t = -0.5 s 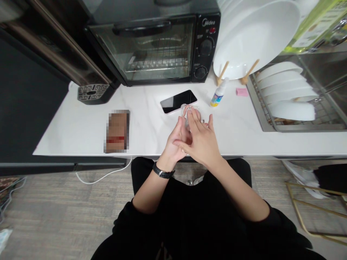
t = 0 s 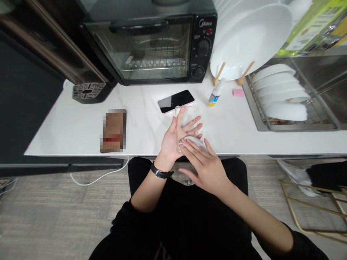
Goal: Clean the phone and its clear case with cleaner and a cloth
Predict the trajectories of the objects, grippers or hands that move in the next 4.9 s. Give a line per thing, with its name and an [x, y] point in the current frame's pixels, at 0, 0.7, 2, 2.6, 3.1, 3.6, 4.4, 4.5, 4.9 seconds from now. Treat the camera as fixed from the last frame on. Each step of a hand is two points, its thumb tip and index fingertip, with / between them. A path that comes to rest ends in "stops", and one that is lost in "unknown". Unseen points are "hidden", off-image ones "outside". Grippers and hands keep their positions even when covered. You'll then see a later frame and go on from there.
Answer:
clear phone case: [187, 128] [189, 123] [194, 125] stops
light grey cloth: [192, 143] [202, 139] [184, 132] [183, 131] [210, 110] [187, 130] [186, 130] [203, 116] [194, 120]
left hand: [176, 115]/[184, 107] [184, 132]/[188, 126] [179, 135]/[180, 144] [180, 135]/[181, 143] [186, 134]/[190, 128] [181, 135]/[182, 144] [181, 135]/[182, 144] [186, 134]/[190, 133] [184, 134]/[187, 138]
right hand: [181, 167]/[179, 145] [203, 142]/[200, 135] [184, 143]/[172, 135] [186, 141]/[174, 132] [205, 122]/[197, 111] [188, 141]/[176, 132] [191, 141]/[178, 129] [203, 129]/[193, 115] [197, 136]/[186, 120]

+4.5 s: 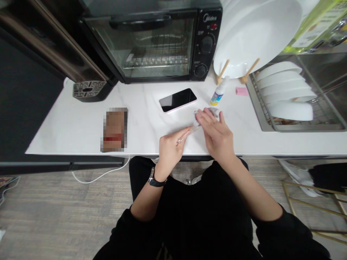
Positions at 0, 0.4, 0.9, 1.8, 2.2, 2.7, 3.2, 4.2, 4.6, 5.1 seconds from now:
light grey cloth: [206, 116] [197, 120] [211, 112] [210, 112] [187, 130] [210, 112] [189, 129] [188, 132] [209, 112] [188, 131]
left hand: [188, 134]/[192, 133] [186, 134]/[189, 137] [188, 134]/[193, 130] [188, 134]/[193, 131] [182, 134]/[184, 143] [189, 134]/[194, 129] [180, 134]/[181, 146] [181, 134]/[182, 144] [188, 132]/[193, 128] [182, 134]/[183, 143]
right hand: [206, 129]/[195, 114] [199, 136]/[189, 120] [210, 128]/[201, 110] [210, 130]/[200, 112] [193, 146]/[181, 129] [210, 129]/[200, 110] [189, 150]/[176, 135] [191, 149]/[179, 132] [207, 131]/[201, 109] [193, 147]/[180, 131]

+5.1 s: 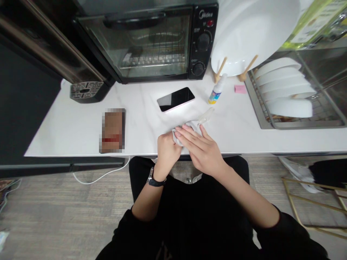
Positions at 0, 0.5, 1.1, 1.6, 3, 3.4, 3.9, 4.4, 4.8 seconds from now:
clear phone case: [196, 124] [196, 128] [204, 113] [199, 117] [199, 118] stops
light grey cloth: [187, 130] [226, 118] [193, 122] [199, 116] [204, 117] [200, 122] [203, 118] [191, 125] [202, 118]
left hand: [181, 134]/[182, 143] [189, 133]/[193, 128] [204, 122]/[211, 113] [201, 116]/[200, 119] [202, 121]/[206, 116] [205, 122]/[208, 117] [203, 123]/[203, 117] [200, 118]/[205, 117] [204, 122]/[203, 118]
right hand: [192, 146]/[178, 131] [221, 117]/[219, 109] [201, 135]/[192, 126] [210, 126]/[202, 113] [211, 130]/[205, 115] [197, 139]/[189, 127] [215, 129]/[209, 113] [192, 142]/[183, 128] [217, 131]/[211, 113]

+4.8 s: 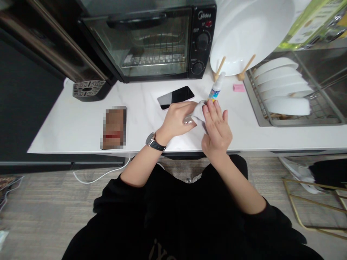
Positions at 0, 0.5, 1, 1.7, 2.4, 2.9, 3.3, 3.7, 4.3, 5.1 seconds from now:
clear phone case: [197, 116] [198, 117] [198, 118] [199, 116] [199, 115] [199, 115] [199, 115] [200, 115] [172, 129] [187, 127]
light grey cloth: [201, 113] [189, 122] [198, 119] [198, 117] [201, 113] [189, 122] [193, 117] [203, 110] [245, 117] [192, 120]
right hand: [215, 126]/[209, 107] [189, 139]/[179, 125] [206, 132]/[204, 113] [210, 128]/[205, 111] [211, 124]/[207, 106] [192, 133]/[185, 118] [203, 129]/[199, 111] [211, 122]/[204, 103] [248, 116]/[240, 119] [199, 132]/[187, 117]

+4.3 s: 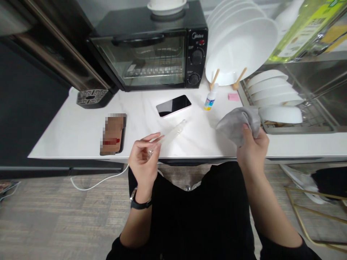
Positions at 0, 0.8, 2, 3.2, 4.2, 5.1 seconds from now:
clear phone case: [168, 136] [183, 134] stops
light grey cloth: [239, 124] [188, 127] [181, 136] [193, 121] stops
left hand: [163, 143]/[158, 145] [177, 142]/[181, 145] [176, 142]/[179, 149] [177, 140]/[183, 135] [176, 141]/[183, 132] [177, 140]/[183, 132]
right hand: [242, 123]/[235, 126] [195, 138]/[182, 124] [187, 147]/[173, 133] [203, 132]/[188, 116] [201, 131]/[188, 115] [203, 129]/[190, 113]

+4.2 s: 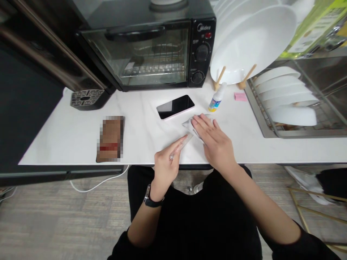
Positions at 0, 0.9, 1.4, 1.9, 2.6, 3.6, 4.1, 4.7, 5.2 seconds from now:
clear phone case: [188, 139] [187, 139] [189, 136] [188, 139] [187, 133] [188, 134] [187, 135] [198, 128] [197, 125]
light grey cloth: [195, 126] [195, 125] [177, 151] [194, 126] [196, 121] [196, 122] [190, 125] [194, 130] [202, 126]
left hand: [179, 148]/[186, 138] [180, 147]/[186, 138] [179, 149]/[181, 155] [179, 146]/[185, 140] [181, 138]/[186, 129] [180, 139]/[186, 135] [179, 140]/[184, 141] [191, 127]/[198, 123] [195, 124]/[198, 127]
right hand: [207, 137]/[192, 120] [208, 135]/[195, 118] [182, 163]/[168, 150] [204, 138]/[191, 121] [207, 132]/[194, 114] [205, 136]/[191, 118] [201, 139]/[188, 122] [205, 138]/[196, 125] [212, 135]/[205, 118]

